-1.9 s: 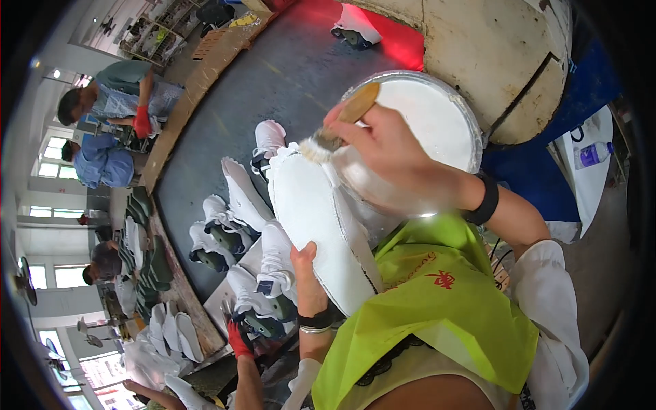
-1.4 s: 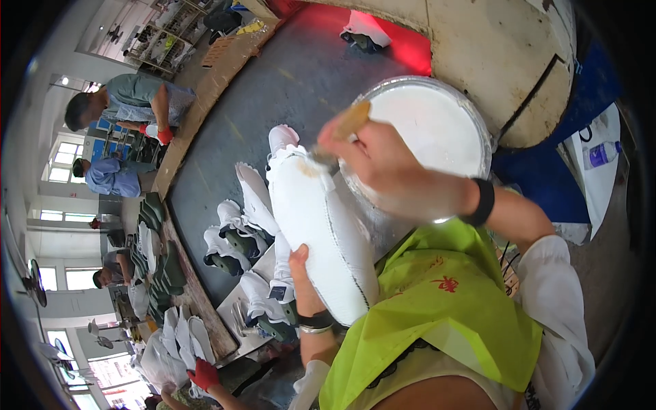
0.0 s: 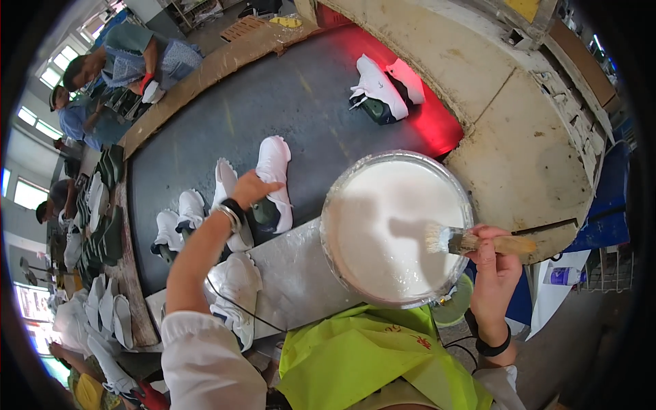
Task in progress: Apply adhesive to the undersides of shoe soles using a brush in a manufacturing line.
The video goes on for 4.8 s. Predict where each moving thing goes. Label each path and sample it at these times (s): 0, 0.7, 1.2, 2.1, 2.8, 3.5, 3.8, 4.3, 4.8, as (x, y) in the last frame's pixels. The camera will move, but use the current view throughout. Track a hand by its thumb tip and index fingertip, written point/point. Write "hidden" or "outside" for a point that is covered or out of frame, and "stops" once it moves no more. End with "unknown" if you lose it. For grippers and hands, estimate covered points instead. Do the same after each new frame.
wooden-handled glue brush: (477, 243) (415, 215) (398, 194) (375, 248) (334, 207) (314, 254) (344, 194) (341, 218) (453, 219)
white sneaker with green heel: (272, 184) (254, 274) (295, 273) (309, 278) (314, 288) (314, 309) (316, 295) (305, 282) (310, 114)
left hand: (281, 184)/(256, 179) (201, 249)/(231, 227) (276, 266)/(299, 261) (286, 267)/(305, 262) (290, 273)/(308, 267) (288, 280)/(309, 279) (287, 277)/(307, 270) (273, 254)/(293, 248) (309, 110)/(314, 109)
right hand: (481, 242)/(478, 234) (414, 210)/(412, 206) (397, 195)/(397, 191) (369, 244)/(368, 240) (327, 216)/(329, 214) (308, 262)/(321, 259) (337, 205)/(339, 201) (344, 228)/(337, 226) (447, 222)/(450, 215)

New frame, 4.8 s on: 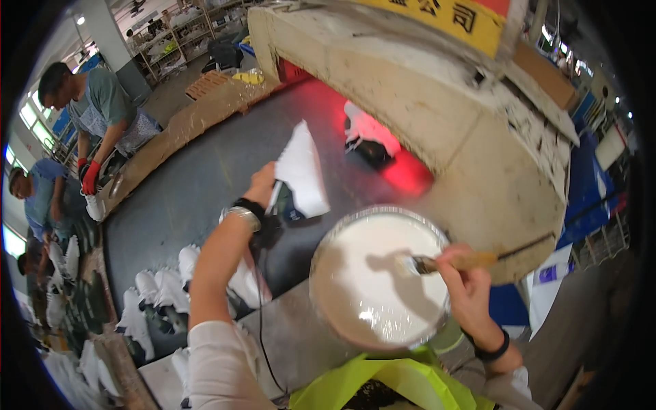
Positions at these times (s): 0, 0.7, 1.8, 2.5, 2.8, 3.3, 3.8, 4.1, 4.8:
wooden-handled glue brush: (446, 263) (458, 260) (385, 259) (357, 268) (346, 275) (344, 294) (330, 316) (363, 285) (365, 309)
white sneaker with green heel: (298, 176) (369, 164) stops
white sneaker with green heel: (249, 279) (252, 257) (312, 371) (325, 372) (324, 369) (319, 375) (315, 385) (315, 384) (302, 388)
left hand: (294, 170)/(298, 168) (263, 242)/(234, 247) (306, 364)/(301, 345) (328, 360)/(311, 329) (320, 358)/(302, 326) (324, 357)/(288, 321) (321, 362)/(286, 324) (312, 372)/(290, 336) (277, 372)/(283, 346)
right hand: (441, 267)/(443, 261) (454, 265)/(452, 262) (383, 257)/(383, 255) (350, 270)/(349, 269) (347, 283)/(345, 281) (339, 303)/(335, 296) (326, 329)/(326, 319) (356, 290)/(350, 284) (353, 326)/(354, 309)

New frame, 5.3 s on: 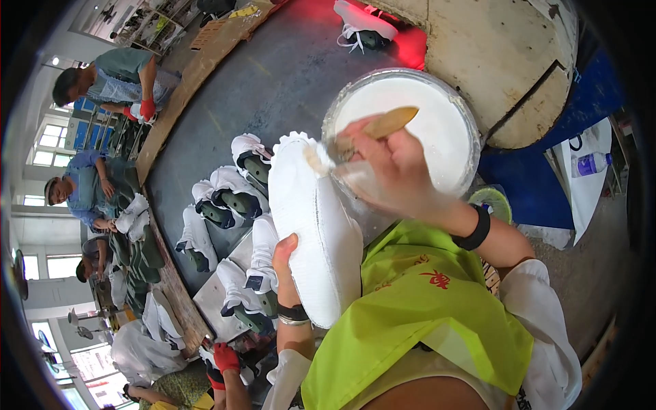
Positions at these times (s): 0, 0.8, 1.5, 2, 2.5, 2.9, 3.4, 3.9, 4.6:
wooden-handled glue brush: (359, 137) (312, 149) (437, 97) (426, 79) (431, 89) (410, 103) (382, 125) (342, 104) (338, 131)
white sneaker with green heel: (315, 228) (320, 213) (292, 73) (338, 33) stops
white sneaker with green heel: (252, 162) (252, 162) (252, 162) (252, 162) (240, 123) (227, 136) (285, 215) (317, 199) (321, 209)
left hand: (291, 237)/(307, 214) (335, 230)/(290, 190) (300, 51)/(302, 50) (310, 73)/(276, 57) (274, 120)/(259, 141) (234, 136)/(243, 135) (270, 231)/(291, 208) (296, 217)/(335, 205) (306, 217)/(337, 209)
right hand: (356, 140)/(350, 135) (314, 156)/(311, 149) (429, 101)/(423, 96) (425, 78)/(419, 76) (429, 91)/(422, 88) (406, 103)/(400, 101) (376, 124)/(381, 122) (337, 106)/(336, 105) (335, 142)/(332, 139)

